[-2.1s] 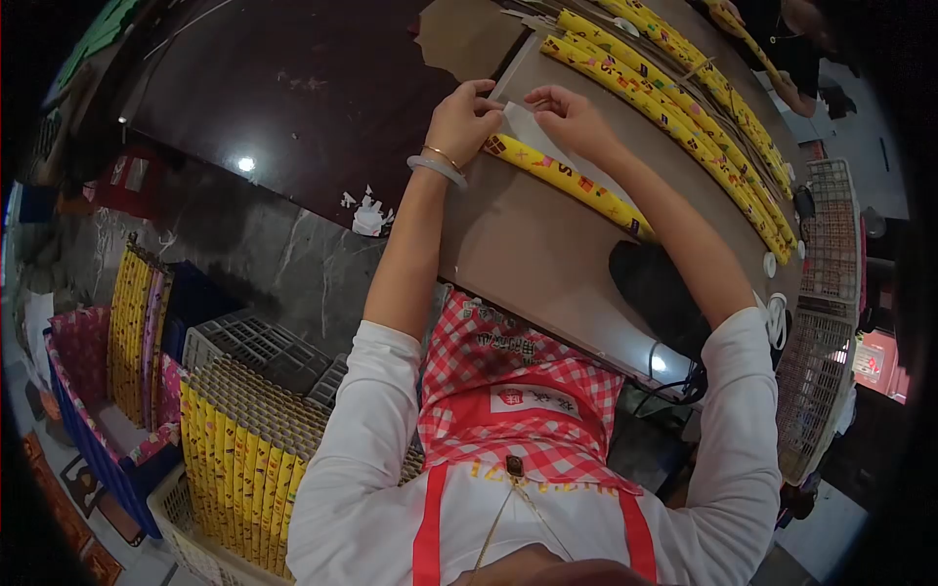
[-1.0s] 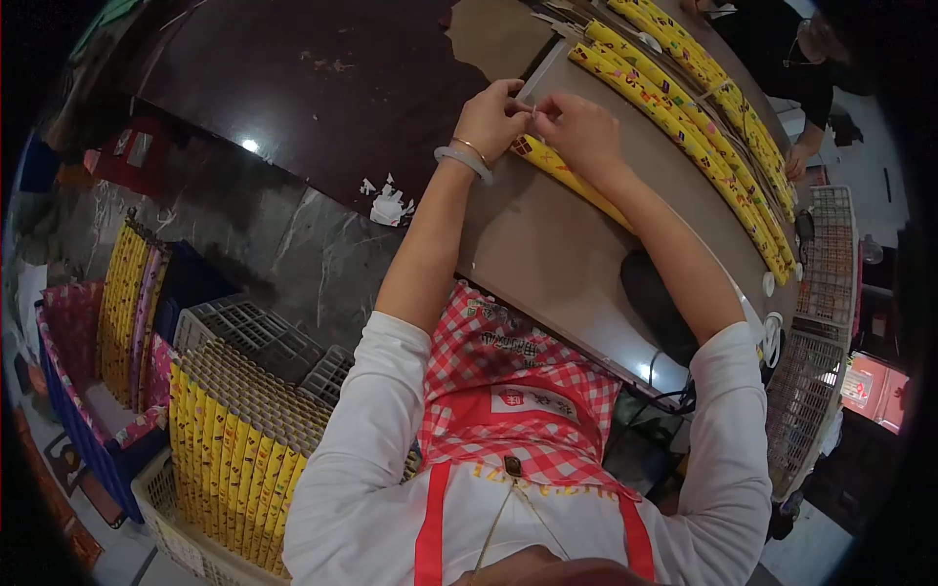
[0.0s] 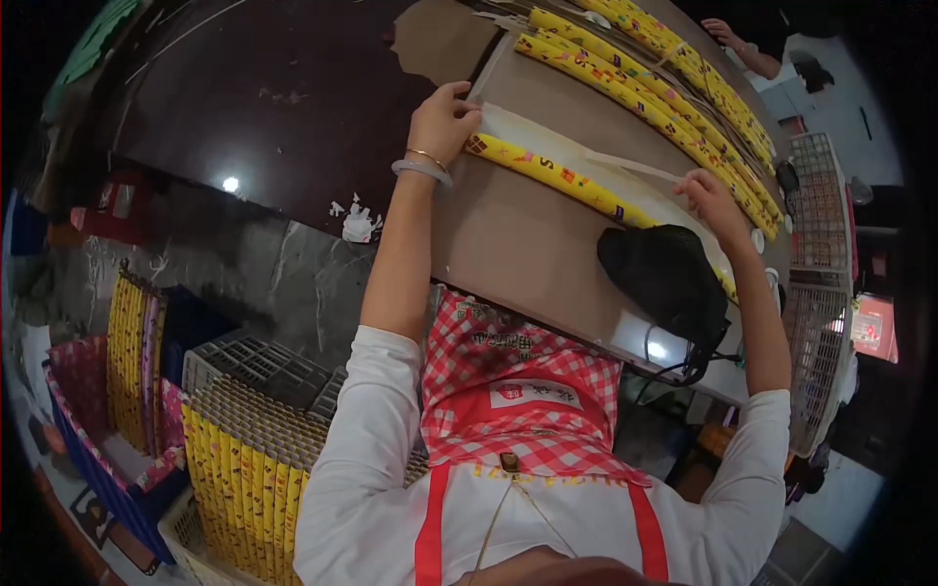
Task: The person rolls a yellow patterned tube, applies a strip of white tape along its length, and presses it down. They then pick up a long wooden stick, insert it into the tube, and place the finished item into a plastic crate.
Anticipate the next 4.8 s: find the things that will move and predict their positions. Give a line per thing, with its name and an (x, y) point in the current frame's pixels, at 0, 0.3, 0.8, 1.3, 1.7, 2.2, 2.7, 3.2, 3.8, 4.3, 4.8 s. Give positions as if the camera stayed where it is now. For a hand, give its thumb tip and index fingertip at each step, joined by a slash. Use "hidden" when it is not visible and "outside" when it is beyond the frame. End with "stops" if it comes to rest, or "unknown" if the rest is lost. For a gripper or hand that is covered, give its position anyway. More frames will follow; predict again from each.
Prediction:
yellow patterned paper tube: (616, 208) (634, 218) (631, 221) (640, 218) (640, 225) (671, 241) (683, 246) (659, 229) stops
white tape backing strip: (639, 167) (711, 247) (707, 270) (686, 248) (686, 248) (686, 248) (705, 253) hidden hidden hidden hidden
left hand: (475, 114)/(463, 86) (476, 113)/(467, 88) (470, 111)/(463, 86) (564, 194)/(580, 160) (577, 192)/(586, 170) (585, 194)/(609, 176) (580, 197)/(610, 169) (535, 252)/(538, 223) (530, 270)/(544, 244) stops
right hand: (684, 181)/(681, 189) (775, 291)/(769, 297) (785, 336)/(790, 327) (732, 296)/(739, 281) (736, 300)/(743, 289) (738, 302)/(743, 291) (771, 281)/(773, 277) (725, 119)/(722, 115) (638, 58)/(639, 55) (638, 49)/(641, 53) (639, 50)/(642, 47)

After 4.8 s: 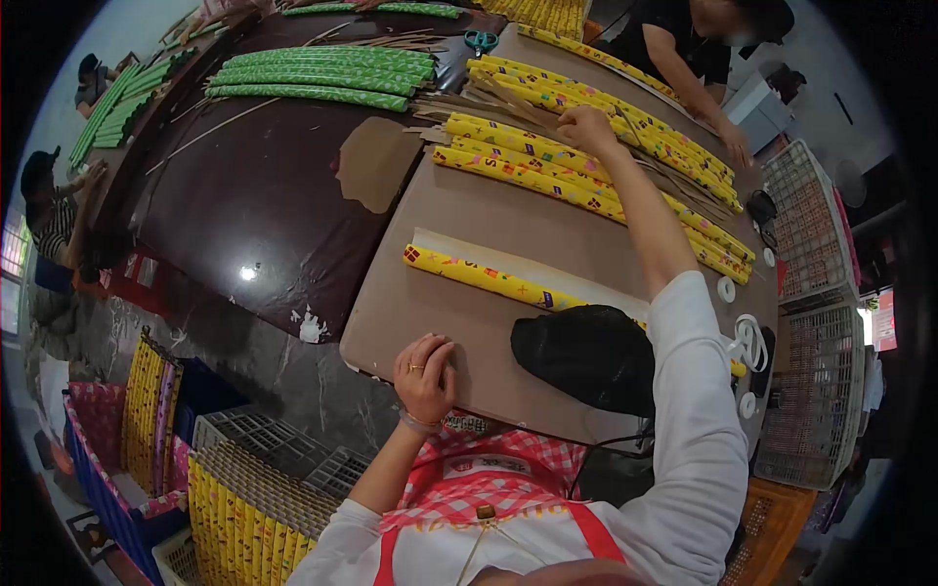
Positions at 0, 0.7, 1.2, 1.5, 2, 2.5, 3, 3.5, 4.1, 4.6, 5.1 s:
long brown cardboard strip: (591, 138) (592, 65) (683, 544) (679, 567) (645, 464) (627, 453) (629, 455) (580, 271) (547, 262) stops
left hand: (443, 362)/(448, 345) (442, 362)/(447, 347) (450, 399)/(486, 346) (540, 473)/(571, 424) (571, 460)/(589, 436) (540, 447)/(545, 441) (465, 392)/(473, 387) (427, 233)/(427, 224) (423, 237)/(416, 227) (418, 232)/(401, 221) (413, 231)/(398, 221)
right hand: (558, 128)/(563, 124) (575, 44)/(568, 36) (699, 552)/(706, 554) (690, 564)/(689, 572) (655, 462)/(646, 470) (626, 451)/(626, 449) (635, 458)/(631, 454) (593, 263)/(587, 278) (560, 276)/(559, 280) (553, 269)/(558, 275) (547, 270)/(555, 272)

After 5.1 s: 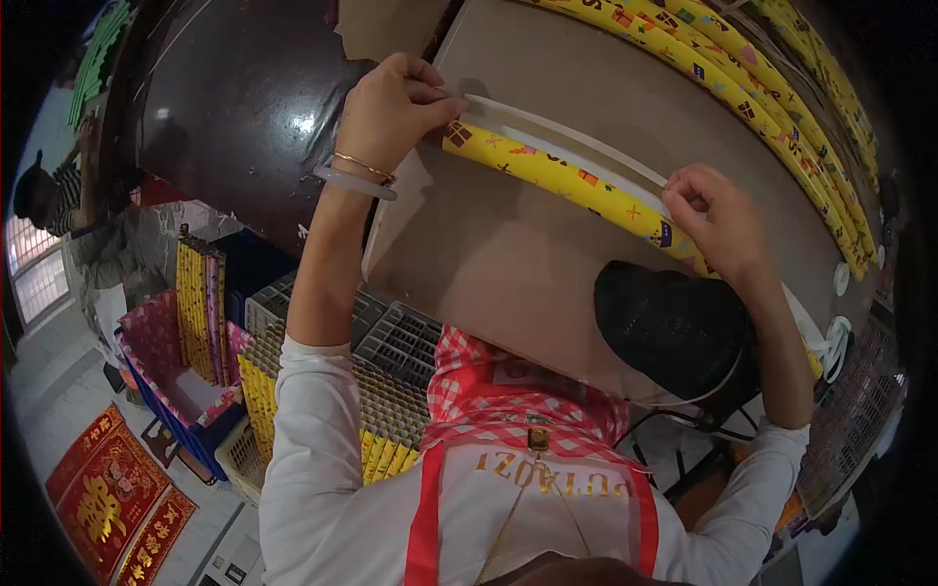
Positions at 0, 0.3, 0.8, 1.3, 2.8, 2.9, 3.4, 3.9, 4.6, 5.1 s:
left hand: (457, 103)/(434, 87) (444, 101)/(429, 88) (443, 105)/(428, 86) (447, 101)/(420, 82) (450, 99)/(432, 77) (447, 98)/(430, 76) (454, 98)/(437, 76) (461, 102)/(463, 86) (445, 90)/(456, 87) (472, 98)/(455, 85)
right hand: (670, 196)/(680, 199) (674, 197)/(679, 197) (672, 196)/(678, 194) (666, 189)/(678, 191) (664, 193)/(672, 199) (663, 193)/(672, 200) (664, 183)/(672, 188) (659, 185)/(668, 186) stops

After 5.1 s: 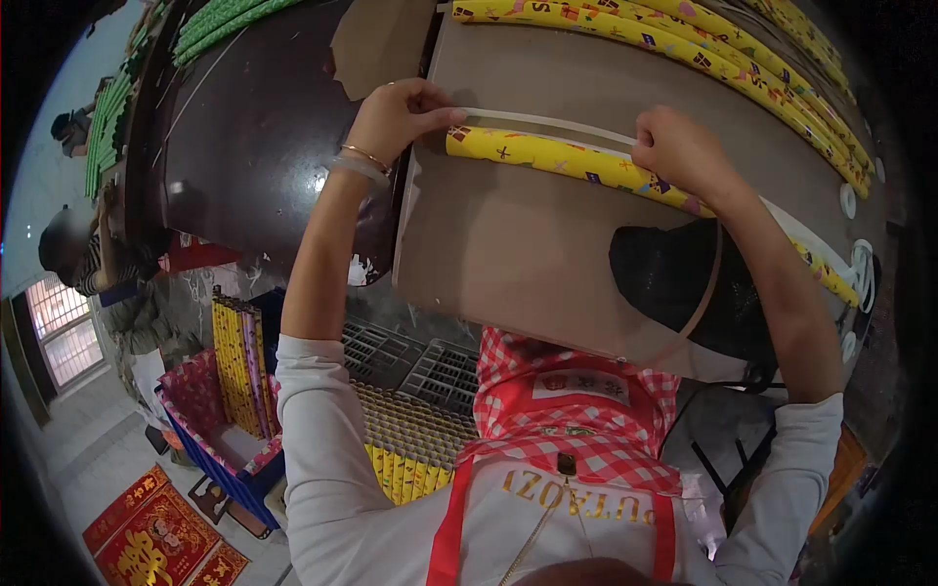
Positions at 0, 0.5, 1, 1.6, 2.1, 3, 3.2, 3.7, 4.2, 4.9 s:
long brown cardboard strip: (663, 151) (662, 150) (663, 151) (668, 155) (673, 165) (671, 163) (682, 161) stops
left hand: (461, 113)/(445, 106) (462, 117)/(447, 108) (461, 121)/(484, 114) (470, 107)/(492, 107) (608, 119)/(603, 101) (606, 136)/(593, 104) (603, 137)/(590, 106) (601, 138)/(591, 112) stops
right hand: (641, 152)/(648, 149) (642, 151)/(648, 150) (640, 149)/(647, 144) (640, 152)/(642, 140) (635, 152)/(643, 146) (661, 166)/(670, 153) (699, 170)/(706, 168) (776, 221)/(775, 227) (771, 216)/(776, 225) (776, 220)/(785, 221)

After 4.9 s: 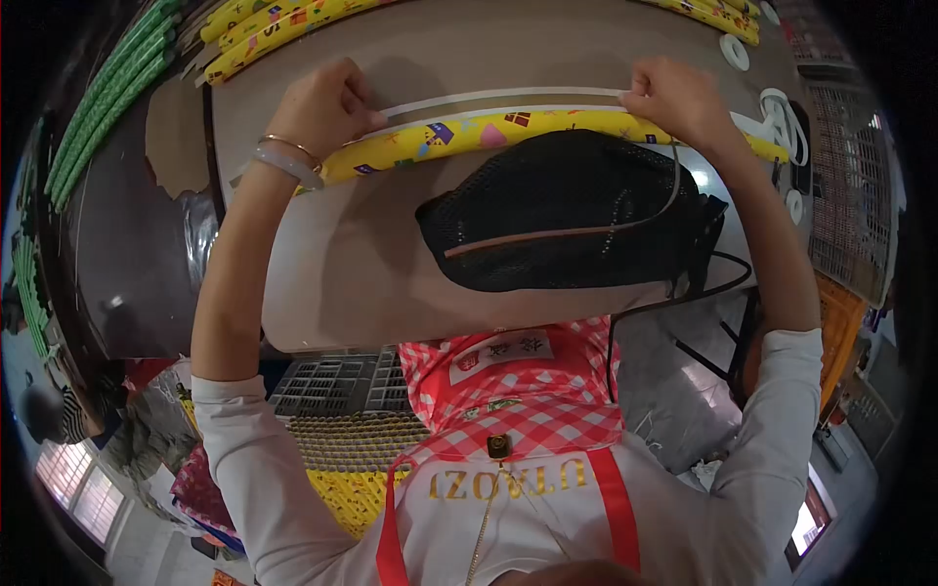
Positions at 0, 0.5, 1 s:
right hand: (636, 101)/(650, 98) (445, 106)/(456, 77) (550, 96)/(558, 64)

